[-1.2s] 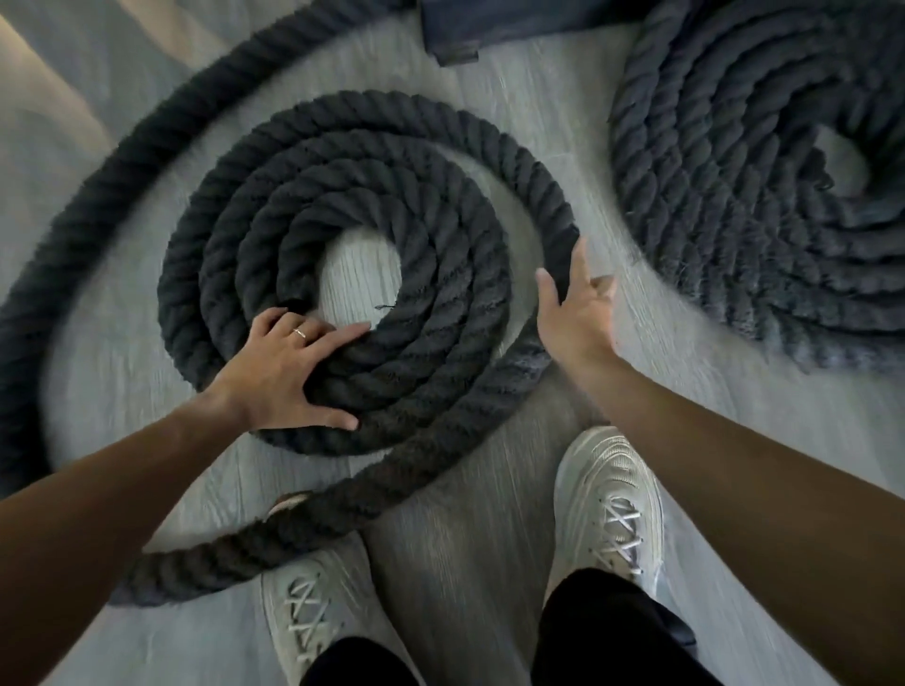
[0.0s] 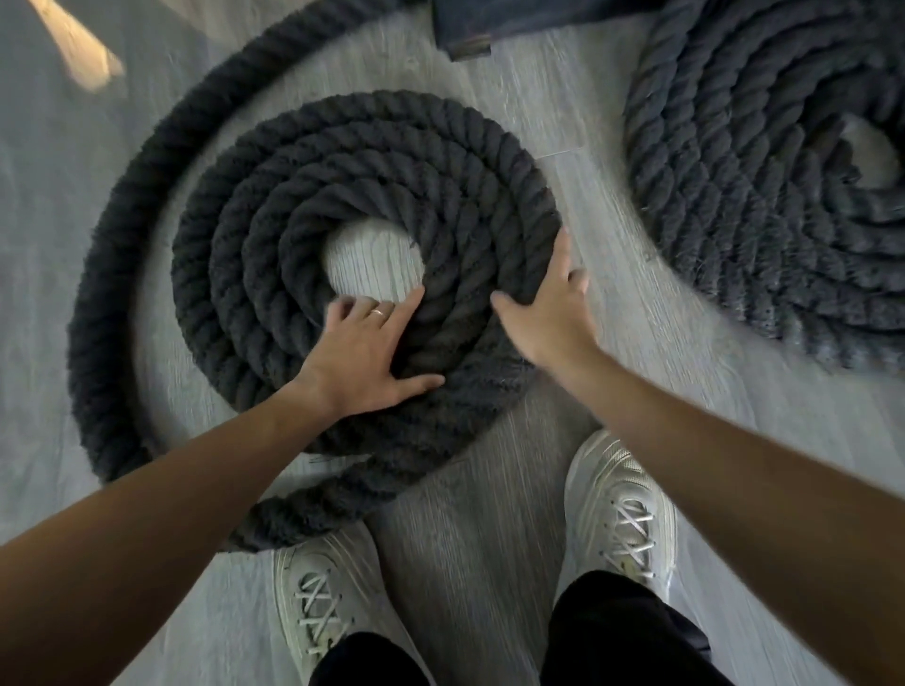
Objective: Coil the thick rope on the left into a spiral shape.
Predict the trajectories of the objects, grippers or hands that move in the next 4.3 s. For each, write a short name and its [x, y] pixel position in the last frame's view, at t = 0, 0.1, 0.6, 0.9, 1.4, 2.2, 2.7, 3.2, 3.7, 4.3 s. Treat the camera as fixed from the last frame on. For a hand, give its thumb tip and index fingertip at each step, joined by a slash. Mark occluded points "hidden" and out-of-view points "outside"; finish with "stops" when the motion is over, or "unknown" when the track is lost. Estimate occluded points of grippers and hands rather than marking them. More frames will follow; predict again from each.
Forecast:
thick black coiled rope: [368, 269] [369, 269] [367, 266] [365, 269] [366, 259] [391, 255] [432, 237] [439, 236] [439, 226] [439, 224]
left hand: [437, 374]/[408, 288] [427, 382]/[400, 298] [468, 336]/[455, 273] [468, 342]/[449, 270] [443, 360]/[437, 264] [394, 298]/[359, 278] [473, 263]/[415, 260] [436, 281]/[395, 258] [464, 255]/[410, 251] [462, 257]/[411, 246]
right hand: [503, 295]/[569, 238] [498, 324]/[574, 265] [538, 260]/[585, 215] [511, 329]/[574, 281] [516, 322]/[574, 273] [529, 323]/[575, 282] [614, 266]/[622, 219] [557, 311]/[608, 281] [567, 284]/[614, 247] [565, 279]/[612, 241]

